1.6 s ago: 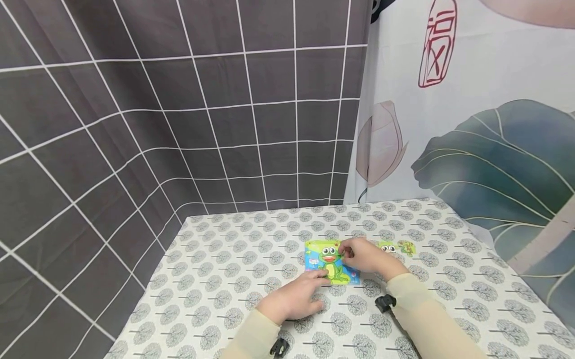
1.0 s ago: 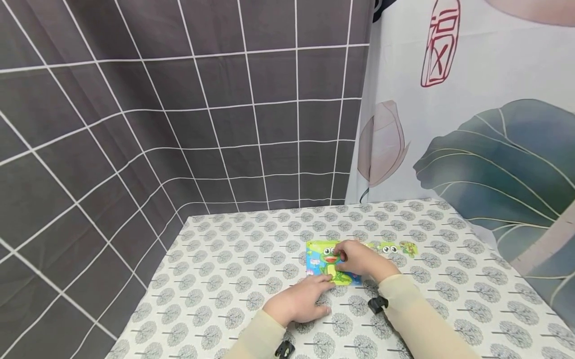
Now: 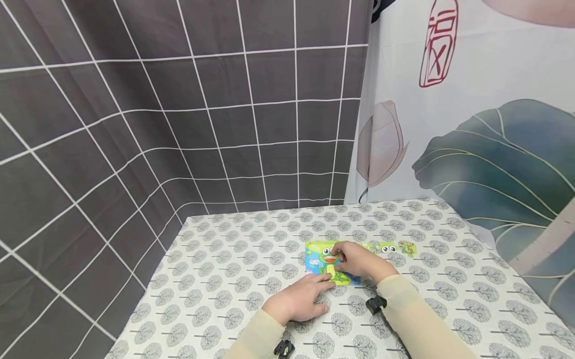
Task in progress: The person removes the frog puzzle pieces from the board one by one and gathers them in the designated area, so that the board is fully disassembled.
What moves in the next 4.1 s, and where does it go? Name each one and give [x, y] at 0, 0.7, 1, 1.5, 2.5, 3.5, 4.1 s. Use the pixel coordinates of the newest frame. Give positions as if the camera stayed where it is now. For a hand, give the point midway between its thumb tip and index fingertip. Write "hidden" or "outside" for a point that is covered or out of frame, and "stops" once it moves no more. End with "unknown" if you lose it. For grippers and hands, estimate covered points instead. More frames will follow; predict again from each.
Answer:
frog mouth puzzle piece: [330, 260] [329, 258] [330, 257] [330, 258] [332, 258] [363, 260] [377, 263]
right hand: [337, 264] [338, 260] [338, 258] [340, 257] [342, 254] [373, 258] [386, 263]

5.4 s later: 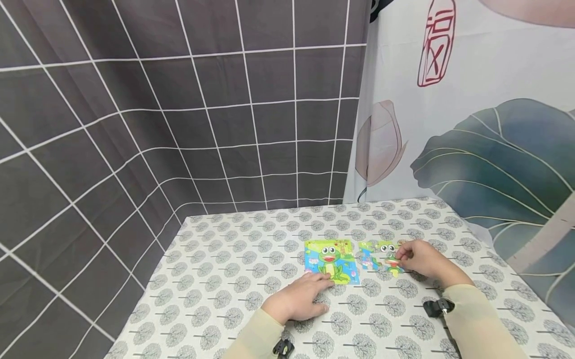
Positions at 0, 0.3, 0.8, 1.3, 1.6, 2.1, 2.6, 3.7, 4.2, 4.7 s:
left hand: [336, 297] [337, 297] [338, 295] [352, 294] stops
right hand: [403, 265] [403, 265] [396, 259] [369, 259] [359, 259] [350, 261] [351, 262] [352, 256] stops

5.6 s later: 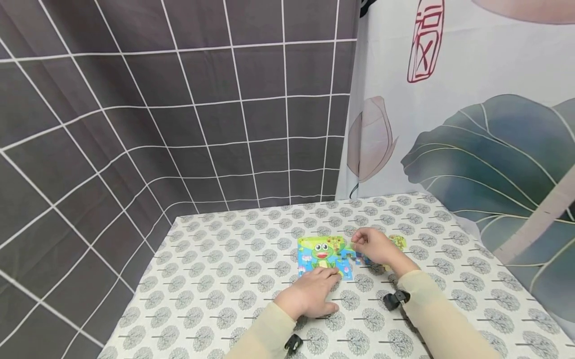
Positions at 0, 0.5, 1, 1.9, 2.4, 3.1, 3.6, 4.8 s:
green and blue edge puzzle piece: [348, 253] [362, 252] [378, 252] [404, 256] [407, 259] stops
left hand: [345, 293] [345, 293] [345, 293] [345, 292] [345, 291] [344, 292] [344, 289] [308, 284]
right hand: [357, 246] [372, 245] [388, 246] [414, 249] [418, 253] [417, 254] [411, 247] [335, 264]

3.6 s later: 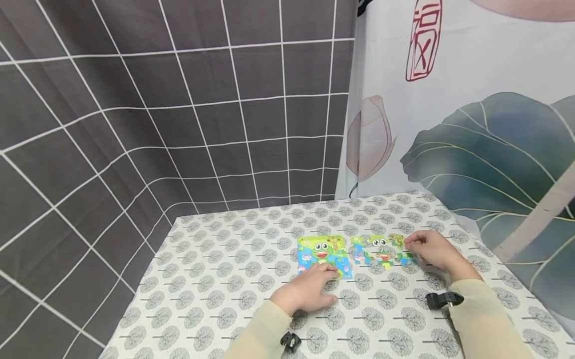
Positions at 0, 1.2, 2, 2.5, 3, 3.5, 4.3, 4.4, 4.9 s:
left hand: [344, 288] [308, 283] stops
right hand: [410, 246] [335, 263] [316, 273] [316, 273] [317, 272] [320, 267] [323, 266] stops

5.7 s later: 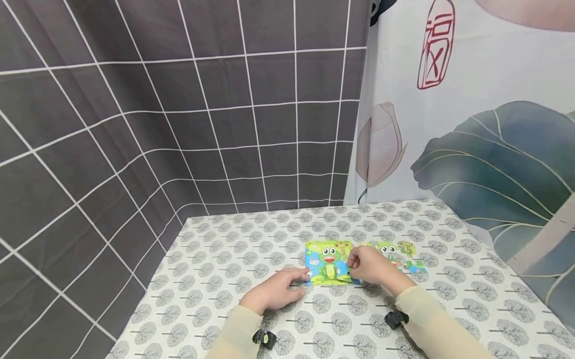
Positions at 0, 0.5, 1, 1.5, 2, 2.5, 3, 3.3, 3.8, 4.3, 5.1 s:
blue corner puzzle piece with lotus: [343, 270] [356, 277] [370, 283] [374, 283] [374, 283] [374, 283] [373, 289] stops
right hand: [356, 273] [370, 279] [384, 284] [387, 284] [386, 284] [386, 284] [378, 274] [372, 269] [353, 269] [340, 276] [338, 278]

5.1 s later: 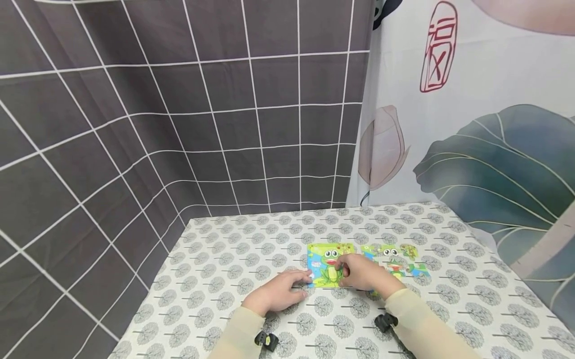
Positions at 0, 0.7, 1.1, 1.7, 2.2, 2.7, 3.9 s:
right hand: [340, 281] [341, 281] [341, 281] [341, 280] [341, 280] [344, 278] [353, 274]

